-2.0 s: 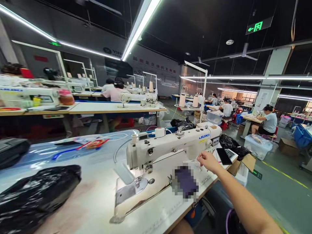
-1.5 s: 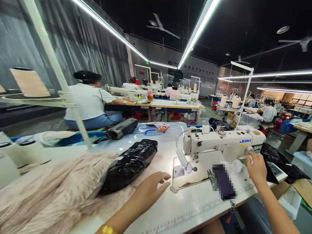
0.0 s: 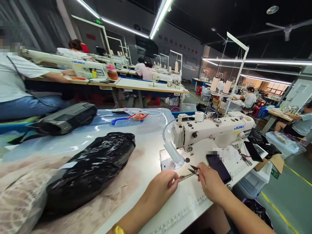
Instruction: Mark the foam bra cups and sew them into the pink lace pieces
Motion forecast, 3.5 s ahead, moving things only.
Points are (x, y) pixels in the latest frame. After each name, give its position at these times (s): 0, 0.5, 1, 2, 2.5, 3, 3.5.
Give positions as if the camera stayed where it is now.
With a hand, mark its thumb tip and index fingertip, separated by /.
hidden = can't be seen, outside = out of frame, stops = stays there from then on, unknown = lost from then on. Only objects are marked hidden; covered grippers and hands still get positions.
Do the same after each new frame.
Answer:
black thread snips: (195, 171) (183, 178) (203, 158) (208, 162) stops
left hand: (175, 179)/(174, 186) (176, 178)/(175, 186) (170, 166)/(168, 171) (171, 163)/(170, 169) (172, 162)/(172, 171) (173, 162)/(174, 170) (172, 166)/(178, 167)
right hand: (199, 172)/(195, 174) (185, 180)/(187, 181) (204, 160)/(201, 156) (179, 161)/(181, 164) (177, 161)/(180, 165) (178, 163)/(181, 164) (181, 167)/(182, 166)

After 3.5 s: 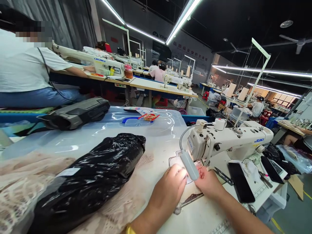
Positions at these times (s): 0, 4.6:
black thread snips: (224, 176) (211, 173)
black plastic bag: (93, 181) (104, 173)
left hand: (183, 177)/(188, 179) (67, 212)/(63, 212)
right hand: (192, 179)/(193, 178) (216, 179)/(211, 175)

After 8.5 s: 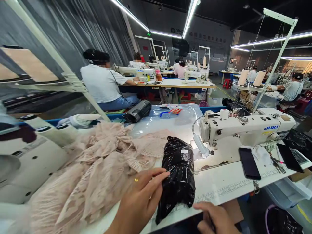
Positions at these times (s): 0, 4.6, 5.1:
black thread snips: (209, 221) (215, 162) (215, 162)

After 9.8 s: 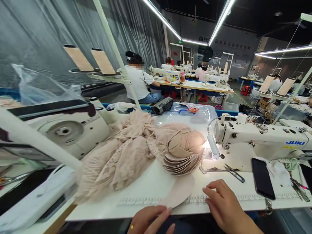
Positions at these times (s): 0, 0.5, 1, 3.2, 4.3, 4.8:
beige foam bra cup: hidden hidden (140, 189) (153, 177) (145, 181) (141, 184)
right hand: (211, 199)/(202, 192) (211, 174)/(204, 166) (207, 160)/(196, 153) (201, 176)/(192, 170) (213, 167)/(207, 173) unknown

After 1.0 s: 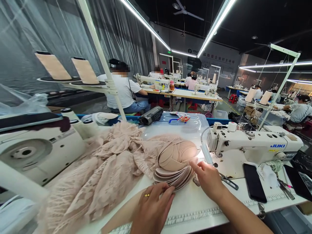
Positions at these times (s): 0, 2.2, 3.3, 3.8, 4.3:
beige foam bra cup: (127, 213) (143, 196) (135, 202) (130, 206) (130, 206)
left hand: (169, 192)/(174, 190) (145, 203)/(149, 191) (156, 193)/(161, 186) unknown
right hand: (201, 170)/(189, 164) (196, 189)/(186, 182) (208, 177)/(202, 184) unknown

